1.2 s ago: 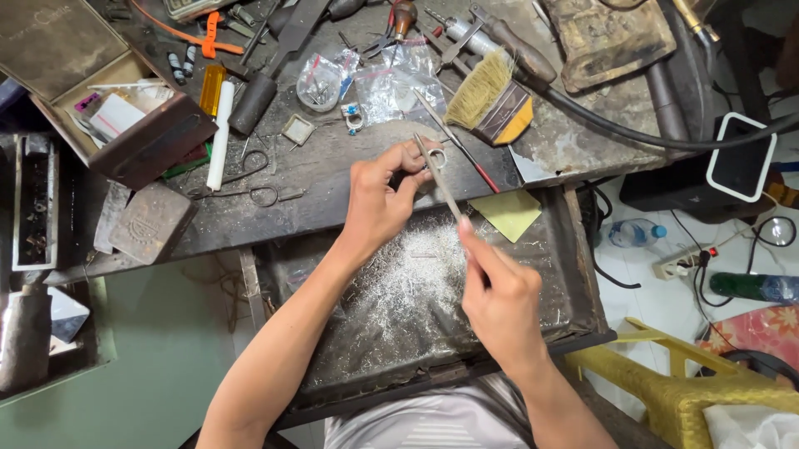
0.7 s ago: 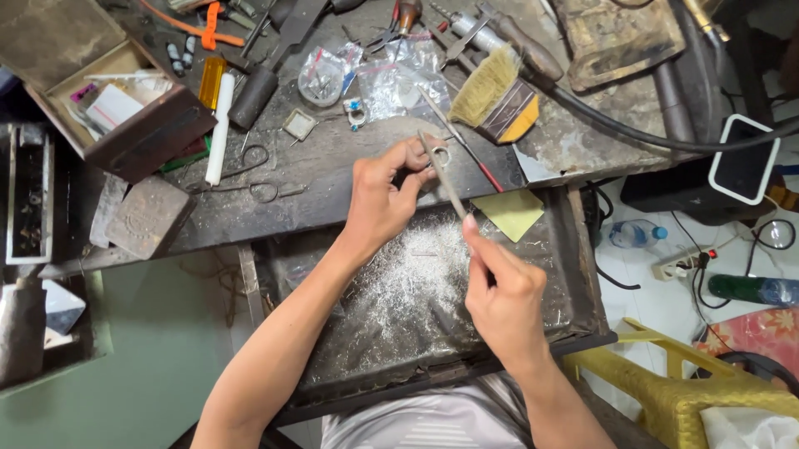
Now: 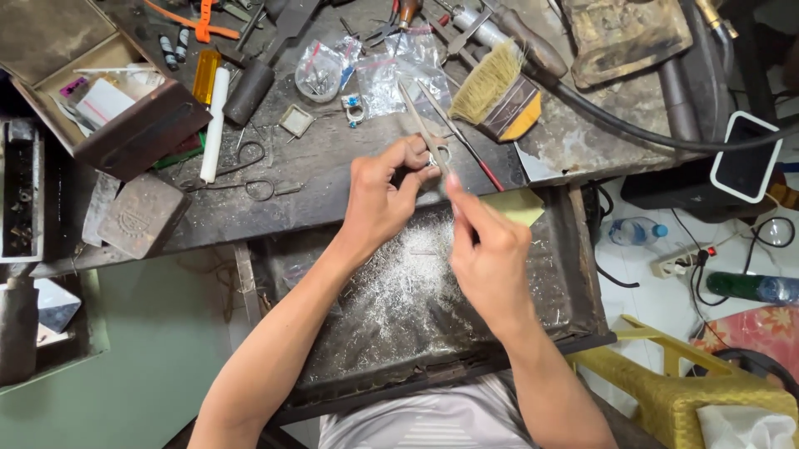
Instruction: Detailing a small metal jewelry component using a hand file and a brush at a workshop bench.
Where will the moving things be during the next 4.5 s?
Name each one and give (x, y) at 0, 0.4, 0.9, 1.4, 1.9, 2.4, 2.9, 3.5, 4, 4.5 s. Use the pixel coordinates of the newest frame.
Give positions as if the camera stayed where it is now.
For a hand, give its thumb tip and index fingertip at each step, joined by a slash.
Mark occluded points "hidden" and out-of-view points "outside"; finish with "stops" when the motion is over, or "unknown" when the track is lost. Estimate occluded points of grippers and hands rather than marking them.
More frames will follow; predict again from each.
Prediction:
metal hand file: (423, 128) (421, 117) (425, 134) (439, 162) (442, 173) (435, 155) (430, 133) (424, 128) (432, 154) (447, 117)
right hand: (463, 210)/(444, 188) (461, 196)/(441, 181) (463, 216)/(444, 198) (474, 238)/(459, 220) (476, 248)/(461, 233) (473, 230)/(459, 216) (465, 205)/(447, 189) (463, 210)/(446, 192) (471, 235)/(455, 218) (473, 200)/(475, 165)

